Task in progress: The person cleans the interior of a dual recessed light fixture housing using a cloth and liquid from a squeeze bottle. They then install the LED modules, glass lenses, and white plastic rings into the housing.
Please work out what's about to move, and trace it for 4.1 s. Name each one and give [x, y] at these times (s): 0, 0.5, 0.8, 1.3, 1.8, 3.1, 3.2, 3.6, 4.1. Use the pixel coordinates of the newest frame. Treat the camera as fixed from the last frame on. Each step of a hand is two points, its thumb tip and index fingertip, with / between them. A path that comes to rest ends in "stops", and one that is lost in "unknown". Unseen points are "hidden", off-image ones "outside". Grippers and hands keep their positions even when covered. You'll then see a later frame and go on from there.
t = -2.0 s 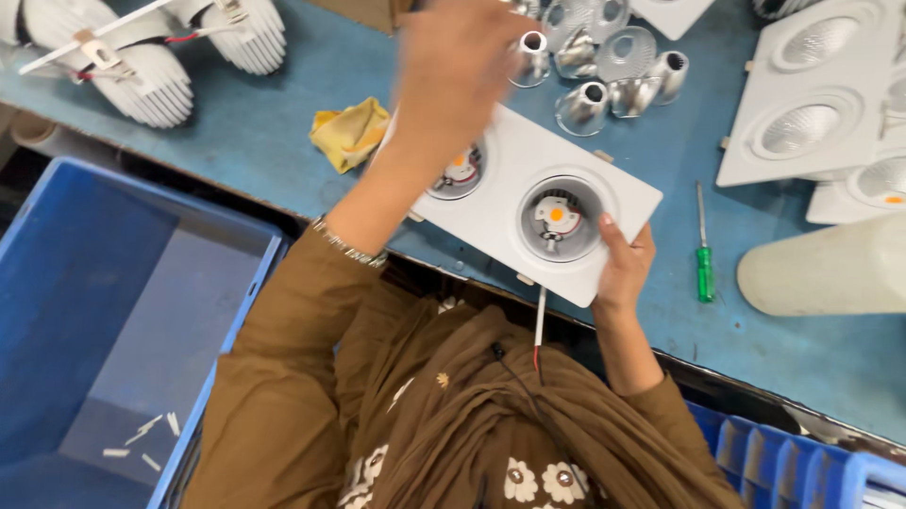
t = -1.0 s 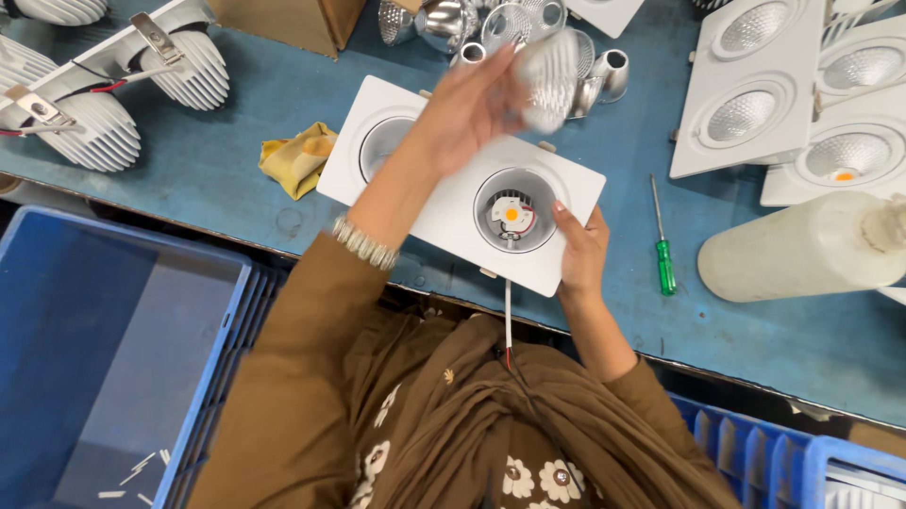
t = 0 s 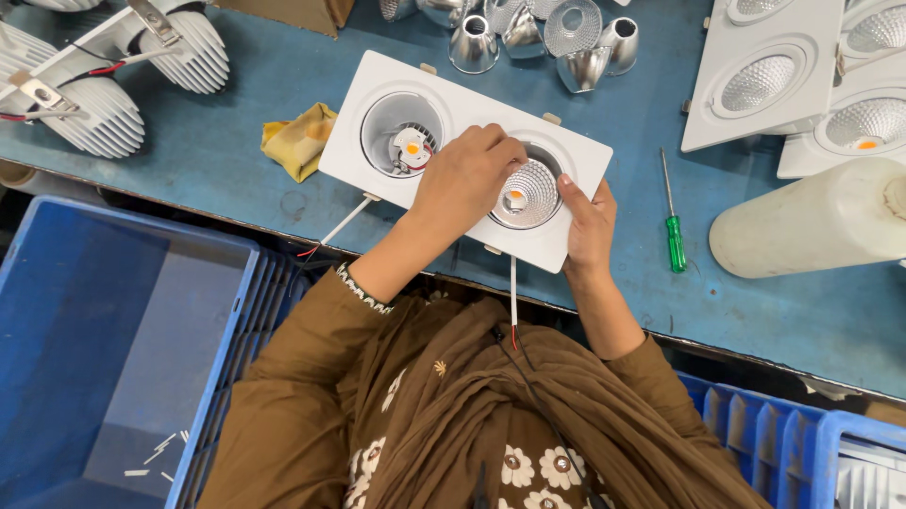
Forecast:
left hand: [519, 171]/[523, 155] [513, 189]/[526, 165] [514, 229]/[530, 195] [507, 208]/[535, 188] [506, 225]/[521, 176] [512, 221]/[516, 175] [512, 221]/[513, 176] [510, 201]/[509, 173] [505, 185]/[495, 141]
right hand: [567, 178]/[561, 161] [568, 179]/[564, 162] [567, 180]/[564, 161] [554, 187]/[563, 162] [549, 192]/[565, 165] [548, 192]/[617, 147] [553, 198]/[612, 155] [520, 282]/[537, 202] [549, 240]/[533, 200]

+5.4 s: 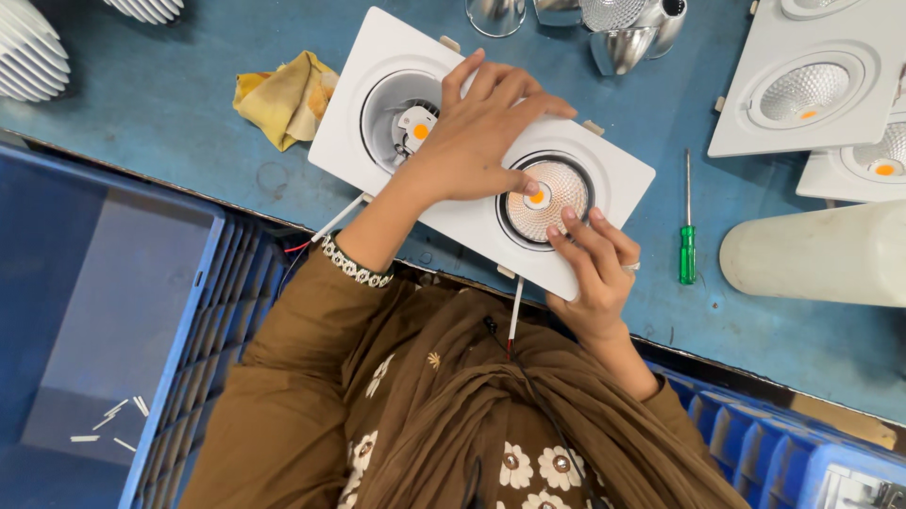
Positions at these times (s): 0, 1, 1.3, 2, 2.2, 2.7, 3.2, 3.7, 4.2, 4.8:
silver reflector cup: [621, 49] [621, 49] [621, 49] [635, 74] [674, 55] [419, 129] [424, 123] [412, 128] [416, 124] [412, 132]
left hand: [542, 205]/[565, 113] [549, 178]/[562, 114] [616, 110]/[607, 43] [619, 114]/[640, 43] [663, 102]/[674, 11] [419, 176]/[421, 119] [427, 162]/[439, 126] [381, 153]/[403, 155] [394, 136]/[405, 97] [398, 138]/[417, 100]
right hand: [550, 256]/[551, 230] [542, 250]/[546, 235] [542, 259]/[553, 248] [541, 249]/[553, 236] [542, 251]/[554, 238] [543, 250]/[555, 243] [544, 258]/[555, 242] [546, 287]/[553, 248] [463, 235]/[454, 166] [436, 201]/[439, 138]

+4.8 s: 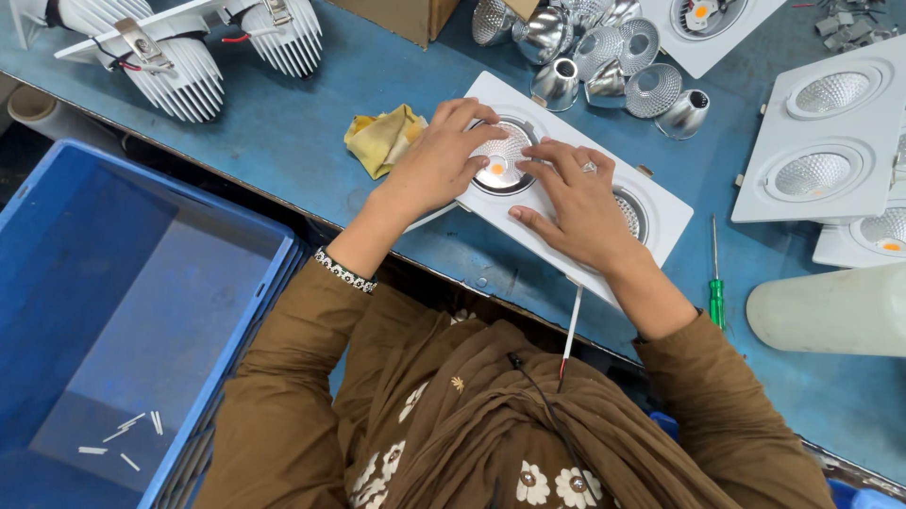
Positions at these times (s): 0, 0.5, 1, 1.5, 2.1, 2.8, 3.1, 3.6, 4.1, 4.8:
left hand: [483, 163]/[505, 135] [480, 170]/[504, 138] [485, 177]/[504, 134] [484, 164]/[507, 138] [483, 152]/[471, 100] [479, 151]/[477, 110] [479, 142]/[478, 114] [484, 144]/[479, 115] stops
right hand: [511, 214]/[520, 164] [513, 212]/[523, 159] [511, 218]/[526, 162] [507, 217]/[517, 164] [505, 218]/[512, 170] [504, 220]/[512, 171] [504, 221]/[509, 168] [507, 220]/[510, 175] [512, 217]/[510, 178] [511, 222]/[510, 184]

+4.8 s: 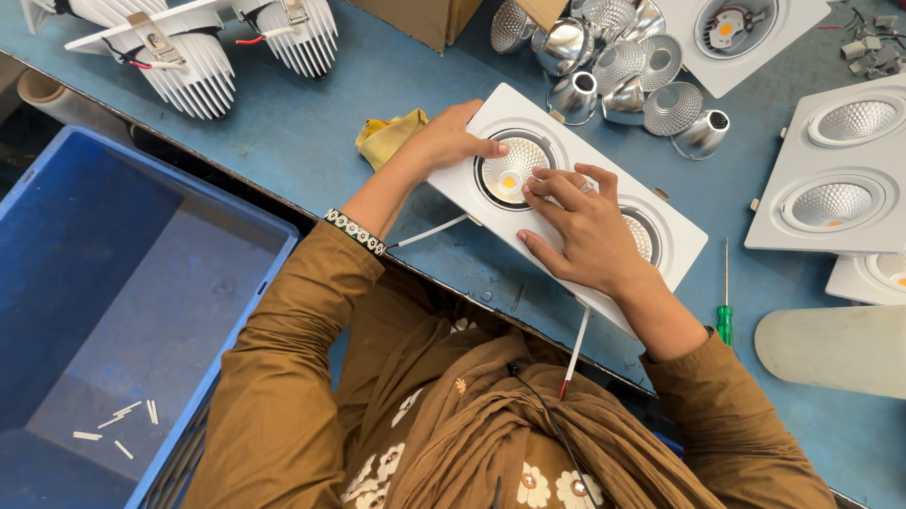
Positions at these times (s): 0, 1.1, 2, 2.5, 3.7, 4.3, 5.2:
white dual light fixture housing: [566, 206] [576, 202] [583, 197] [587, 187] [588, 209] [588, 220] [573, 225]
bunch of white plastic rings: hidden hidden outside outside outside outside [429, 72]
left hand: [505, 152]/[500, 124] [490, 16]/[485, 16] outside outside outside outside [415, 50]/[377, 30]
right hand: [524, 235]/[525, 195] [547, 193]/[584, 138] [556, 228]/[587, 153] [554, 222]/[587, 147] [556, 208]/[585, 145] [550, 208]/[575, 148] [543, 208]/[569, 150]

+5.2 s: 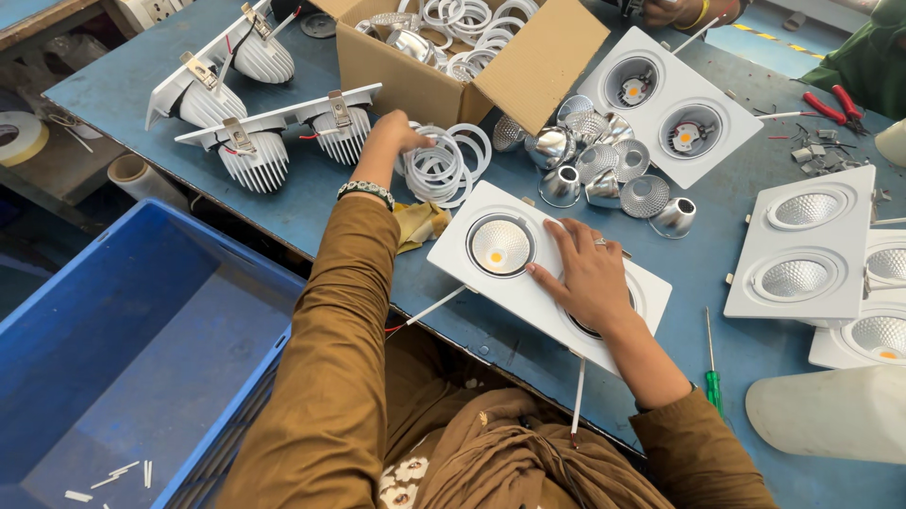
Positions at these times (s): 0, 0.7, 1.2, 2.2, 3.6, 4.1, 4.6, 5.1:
white dual light fixture housing: [549, 276] [547, 274] [548, 270] [548, 270] [548, 266] [570, 288] [580, 298] [582, 296]
white plastic ring: hidden hidden [480, 165] [575, 248] [507, 288] [529, 241] [574, 249] [574, 246]
left hand: [433, 146]/[404, 132] [408, 178]/[405, 165] [472, 190]/[464, 174] [542, 279]/[537, 220] [510, 333]/[513, 250] [535, 273]/[532, 208] [576, 286]/[568, 214] [574, 282]/[568, 208]
right hand: [531, 268]/[552, 222] [531, 264]/[549, 219] [565, 234]/[567, 208] [561, 296]/[570, 282] [621, 237]/[610, 236] [628, 308]/[630, 321] [629, 331]/[633, 344] [627, 236]/[610, 241]

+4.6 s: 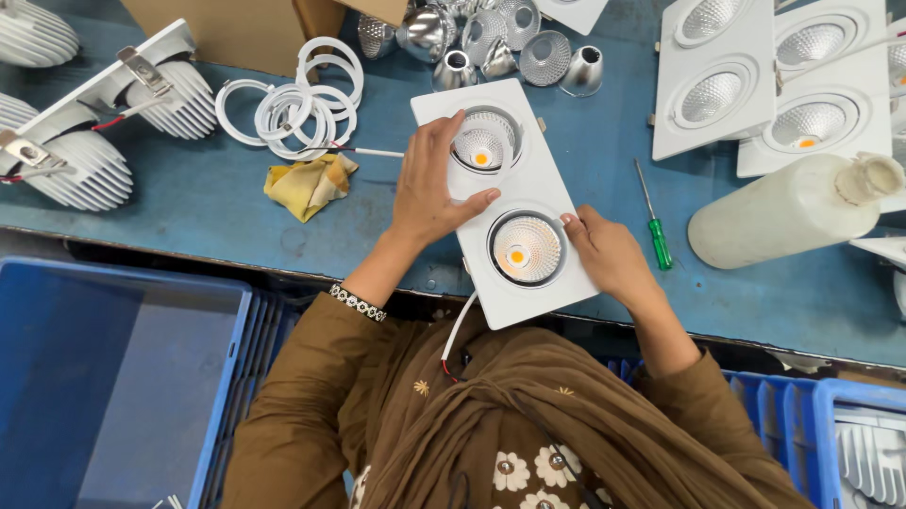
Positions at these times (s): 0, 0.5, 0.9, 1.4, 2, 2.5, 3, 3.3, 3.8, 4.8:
white dual light fixture housing: [505, 202] [506, 200] [509, 203] [490, 208] [480, 183] [477, 179] [479, 178] [469, 177] [462, 184] [461, 185]
white plastic ring: [478, 153] [476, 151] [484, 141] [473, 176] [484, 229] [479, 226] [481, 227] [475, 225] [462, 228] [459, 231]
left hand: [495, 194]/[457, 114] [491, 190]/[454, 108] [494, 193]/[460, 111] [491, 218]/[457, 129] [500, 271]/[469, 189] [497, 268]/[470, 188] [498, 209]/[447, 129] [534, 220]/[489, 152] [535, 212]/[488, 140] [519, 221]/[477, 150]
right hand: [564, 218]/[573, 228] [536, 113]/[523, 124] [538, 123]/[522, 132] [536, 212]/[519, 208] [533, 200]/[509, 196] [536, 195]/[507, 188] [542, 192]/[504, 188] [553, 191]/[508, 185] [555, 194]/[502, 189] [532, 202]/[498, 190]

